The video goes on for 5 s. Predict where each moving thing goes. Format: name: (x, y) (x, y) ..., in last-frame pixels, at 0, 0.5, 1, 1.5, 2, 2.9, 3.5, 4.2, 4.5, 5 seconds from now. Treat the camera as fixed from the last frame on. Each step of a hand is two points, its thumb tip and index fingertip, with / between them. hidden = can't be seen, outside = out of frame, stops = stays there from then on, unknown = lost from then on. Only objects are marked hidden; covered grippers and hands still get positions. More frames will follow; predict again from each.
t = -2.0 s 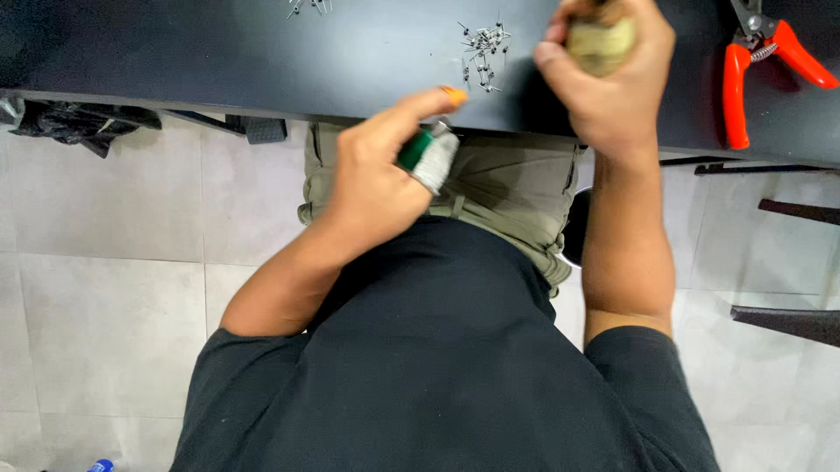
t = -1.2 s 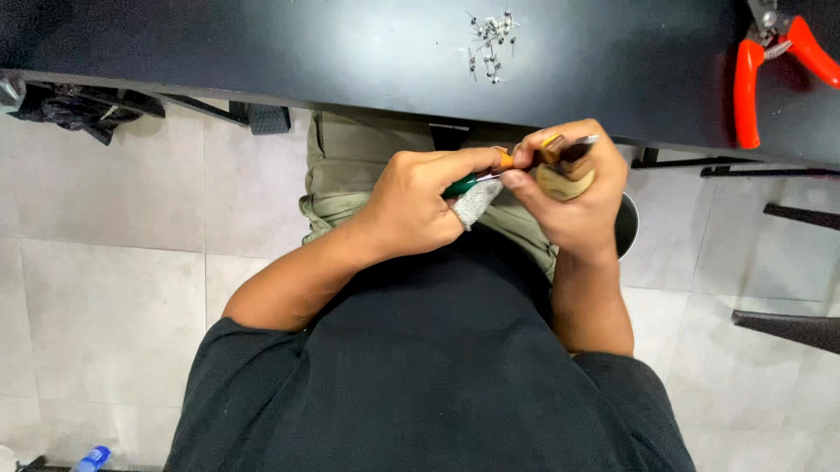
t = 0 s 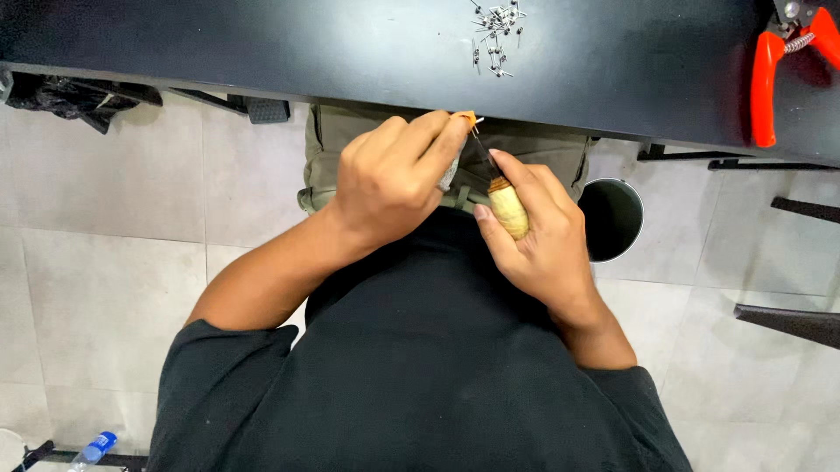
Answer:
wooden-handled knife: (504, 197) (503, 199) (501, 206) (496, 206) (604, 107) (572, 11) outside (597, 42) (593, 56) (657, 46)
small green-handled screwdriver: (426, 151) (424, 148) (422, 145) (427, 149) (395, 122) (319, 93) (345, 121) (374, 145) (387, 152) (431, 159)
left hand: (425, 140)/(467, 117) (460, 148)/(480, 139) (457, 148)/(475, 120) (457, 152)/(480, 131) (421, 126)/(448, 108) (364, 81)/(368, 42) (384, 111)/(394, 80) (401, 146)/(420, 112) (407, 157)/(434, 122) (470, 149)/(483, 118)
right hand: (479, 201)/(491, 151) (479, 200)/(490, 153) (476, 213)/(487, 165) (473, 215)/(487, 164) (526, 128)/(595, 44) (538, 24)/(545, 5) (557, 0)/outside (582, 51)/(570, 37) (584, 66)/(572, 45) (576, 62)/(616, 14)

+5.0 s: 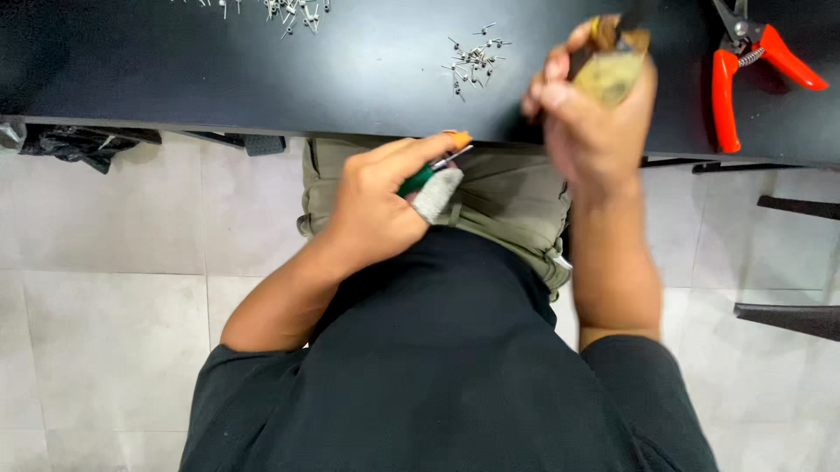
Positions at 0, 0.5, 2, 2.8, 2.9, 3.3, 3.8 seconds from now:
wooden-handled knife: (613, 68) (564, 150) (492, 213) (487, 212) (487, 213) stops
small green-handled screwdriver: (417, 180) (451, 192) (416, 178) (400, 178) (403, 186) (406, 182) (409, 177)
left hand: (453, 169)/(462, 140) (464, 180)/(492, 166) (455, 174)/(462, 153) (446, 172)/(460, 146) (438, 170)/(453, 149) (432, 165)/(453, 151) (443, 174)/(457, 149)
right hand: (543, 86)/(574, 42) (503, 167)/(530, 130) (467, 219)/(476, 171) (466, 216)/(470, 171) (465, 219)/(470, 173) (466, 221)/(472, 174) (466, 230)/(471, 180)

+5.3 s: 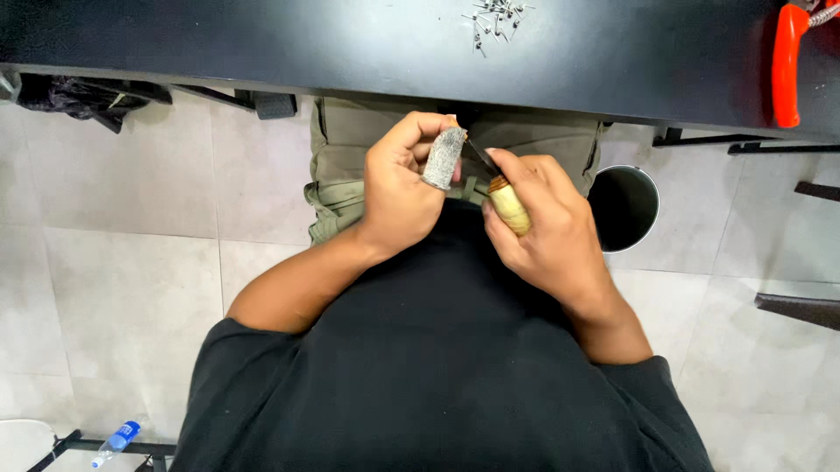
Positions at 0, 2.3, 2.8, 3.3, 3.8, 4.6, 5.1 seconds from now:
wooden-handled knife: (505, 195) hidden (605, 124) (523, 174) (514, 178) stops
small green-handled screwdriver: hidden (390, 82) (478, 151) (428, 127) (430, 135) (417, 142) (419, 140)
small wire-lead component: hidden hidden hidden (478, 100) (483, 112) (475, 122) (472, 113)
left hand: (452, 144)/(462, 130) (421, 56)/(430, 14) (500, 139)/(529, 121) (478, 124)/(486, 94) (476, 125)/(484, 105) (455, 130)/(476, 110) (443, 122)/(473, 102)

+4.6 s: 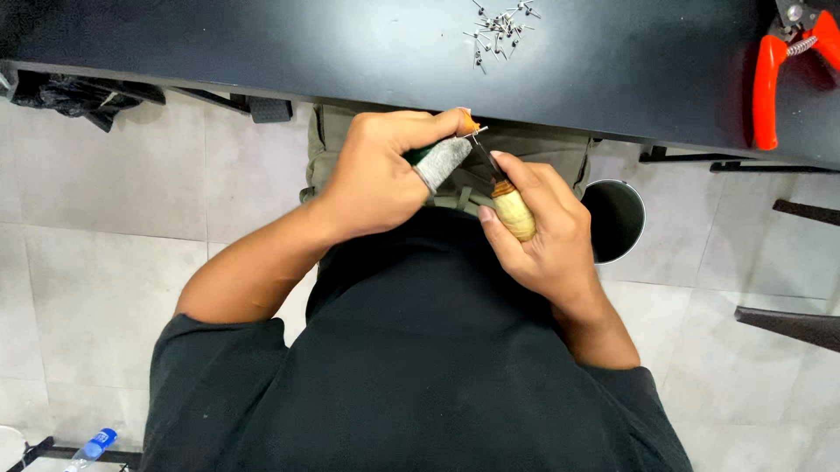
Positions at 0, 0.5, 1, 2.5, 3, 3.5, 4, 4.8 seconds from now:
wooden-handled knife: (509, 199) (508, 194) (509, 197) (517, 200) (505, 198) (544, 222) (541, 253) (503, 260)
small wire-lead component: (475, 138) (473, 129) (477, 133) hidden hidden hidden (460, 265) (456, 261)
left hand: (456, 145)/(477, 127) (445, 137)/(474, 119) (463, 142)/(485, 124) (441, 152)/(471, 143) (456, 154)/(467, 135) (445, 212)/(447, 197) (443, 258)/(440, 265) (444, 254)/(435, 261)
right hand: (483, 204)/(494, 154) (483, 198)/(494, 149) (484, 197)/(497, 148) (492, 212)/(499, 158) (488, 205)/(494, 156) (526, 211)/(517, 188) (516, 228)/(492, 232) (505, 249)/(497, 234)

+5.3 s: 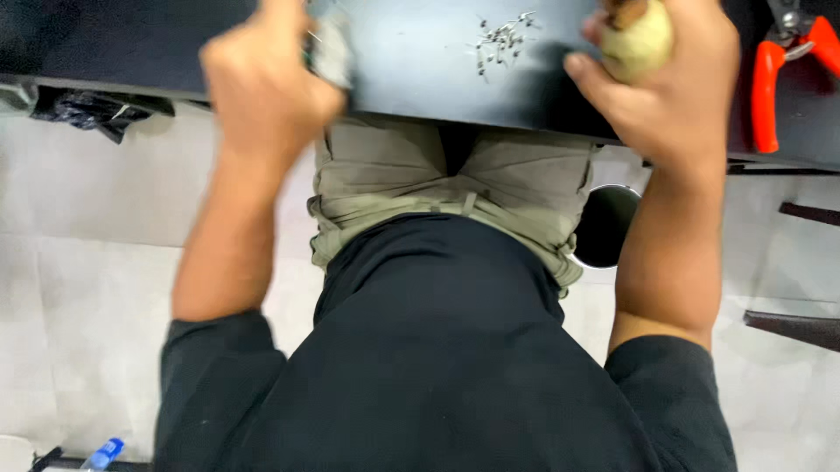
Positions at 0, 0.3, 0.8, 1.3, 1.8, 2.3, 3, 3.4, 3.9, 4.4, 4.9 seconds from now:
wooden-handled knife: (634, 33) (552, 10) (573, 10) (656, 91) (588, 171) (522, 201) (518, 200) (519, 204) (518, 205) (519, 200) (514, 207)
small green-handled screwdriver: hidden outside (386, 97) (406, 120) (424, 140) (440, 157) hidden hidden (434, 156) (438, 159) (435, 176)
small wire-lead component: hidden hidden hidden hidden hidden (488, 132) (496, 135) (491, 142) (483, 142) (484, 138) (473, 152)
left hand: (336, 25)/(323, 15) (257, 15)/(244, 6) (429, 80)/(414, 20) (484, 148)/(512, 137) (487, 169)/(526, 157) (484, 149)/(494, 125) (450, 143)/(488, 120) (450, 149)/(489, 134) (469, 149)/(485, 127) (462, 149)/(480, 134) (459, 165)/(472, 137)
right hand: (568, 59)/(607, 17) (547, 32)/(544, 11) (561, 37)/(559, 18) (578, 88)/(617, 59) (527, 162)/(559, 144) (491, 206)/(513, 153) (495, 202)/(507, 158) (495, 206)/(507, 160) (491, 215)/(501, 165) (493, 211)/(502, 161) (491, 215)/(497, 167)

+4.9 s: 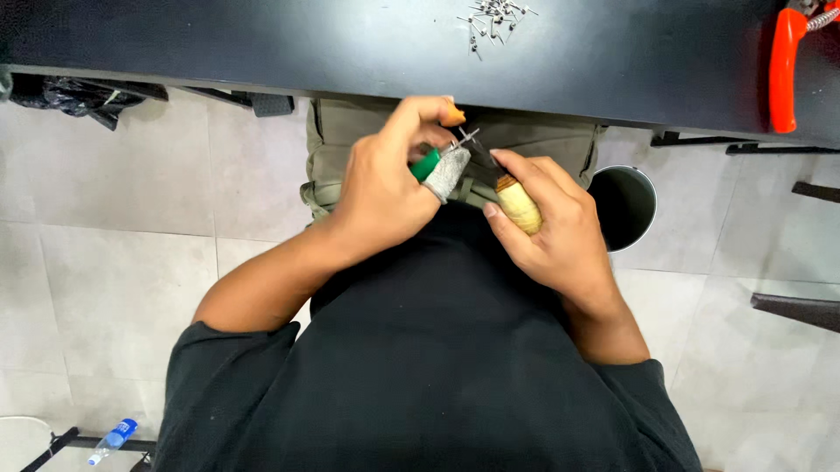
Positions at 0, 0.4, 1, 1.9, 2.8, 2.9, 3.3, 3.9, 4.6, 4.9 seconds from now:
wooden-handled knife: (512, 195) (499, 198) (529, 241) (619, 17) (614, 113) (607, 129) (535, 170) (515, 182) stops
small green-handled screwdriver: (427, 164) hidden hidden outside (366, 83) (379, 94) (432, 141) (430, 142) hidden hidden
small wire-lead component: (467, 136) (461, 175) (450, 247) hidden hidden hidden hidden hidden hidden hidden
left hand: (453, 151)/(465, 120) (453, 143)/(458, 133) (432, 250)/(418, 245) outside (492, 150)/(515, 133) (487, 157)/(520, 143) (477, 134)/(490, 104) (474, 134)/(484, 108) (429, 130)/(469, 111) (457, 129)/(476, 112)
right hand: (487, 203)/(494, 152) (482, 202)/(484, 155) (505, 227)/(499, 215) (577, 40)/(608, 14) (542, 125)/(580, 87) (526, 141)/(565, 106) (507, 176)/(542, 100) (487, 186)/(503, 132) (486, 194)/(494, 141) (488, 194)/(495, 141)

